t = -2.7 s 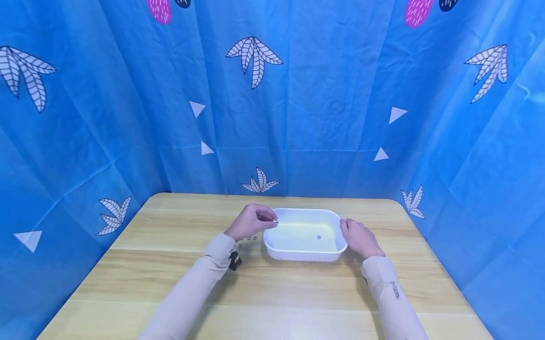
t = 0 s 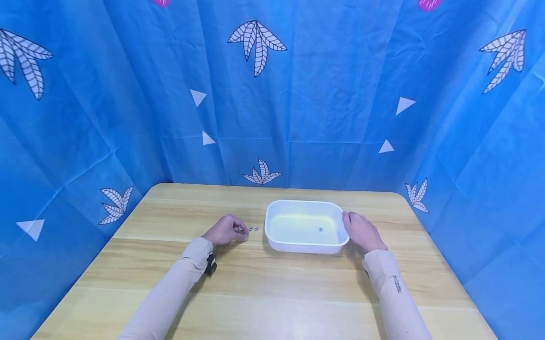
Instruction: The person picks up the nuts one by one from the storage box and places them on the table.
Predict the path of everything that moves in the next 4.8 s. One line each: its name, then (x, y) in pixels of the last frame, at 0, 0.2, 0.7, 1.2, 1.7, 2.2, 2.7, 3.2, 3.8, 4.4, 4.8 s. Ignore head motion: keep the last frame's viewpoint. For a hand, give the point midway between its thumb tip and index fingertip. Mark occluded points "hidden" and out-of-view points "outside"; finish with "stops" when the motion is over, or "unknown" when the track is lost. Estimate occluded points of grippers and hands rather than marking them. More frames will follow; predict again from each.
left hand: (244, 238) (244, 239) (243, 232) (245, 210) (260, 209) (279, 215) (294, 220) (301, 225) (311, 228) (316, 231) (317, 236)

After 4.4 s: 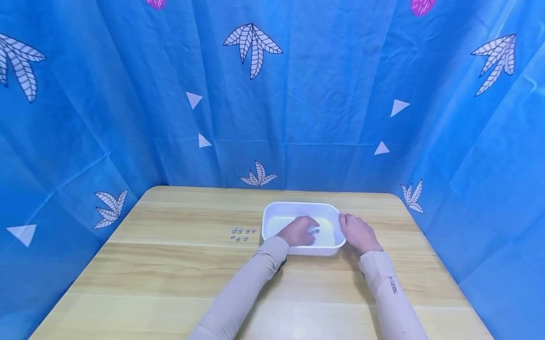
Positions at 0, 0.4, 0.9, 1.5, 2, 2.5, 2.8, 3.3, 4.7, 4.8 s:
small silver metal nut: (317, 231) (317, 233) (316, 234) hidden hidden hidden hidden (313, 228) (311, 219) (310, 219)
left hand: (313, 233) (314, 238) (314, 239) (304, 240) (301, 238) (304, 238) (309, 236) (310, 231) (310, 220) (309, 220)

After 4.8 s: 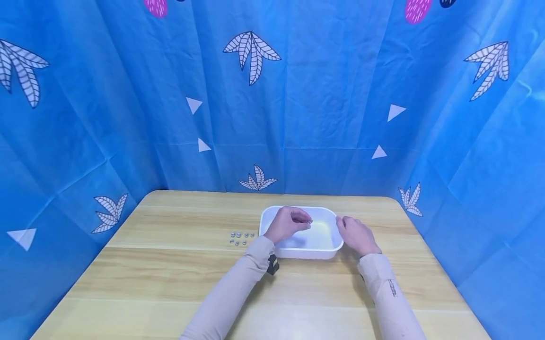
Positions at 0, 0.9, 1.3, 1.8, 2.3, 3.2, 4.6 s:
small silver metal nut: (309, 223) (298, 223) (293, 222) (281, 223) (271, 223) (256, 228) hidden
left hand: (308, 224) (296, 224) (290, 222) (279, 223) (268, 224) (254, 228) (254, 242)

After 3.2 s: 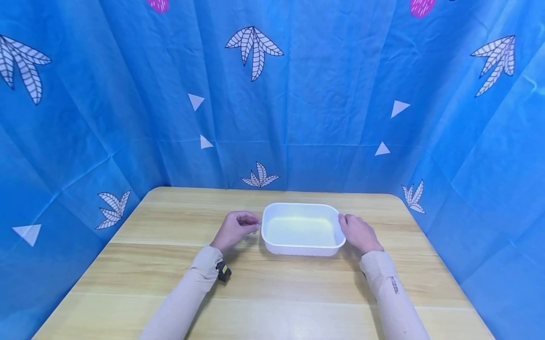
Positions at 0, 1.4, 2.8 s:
left hand: (256, 225) (257, 239) (259, 236)

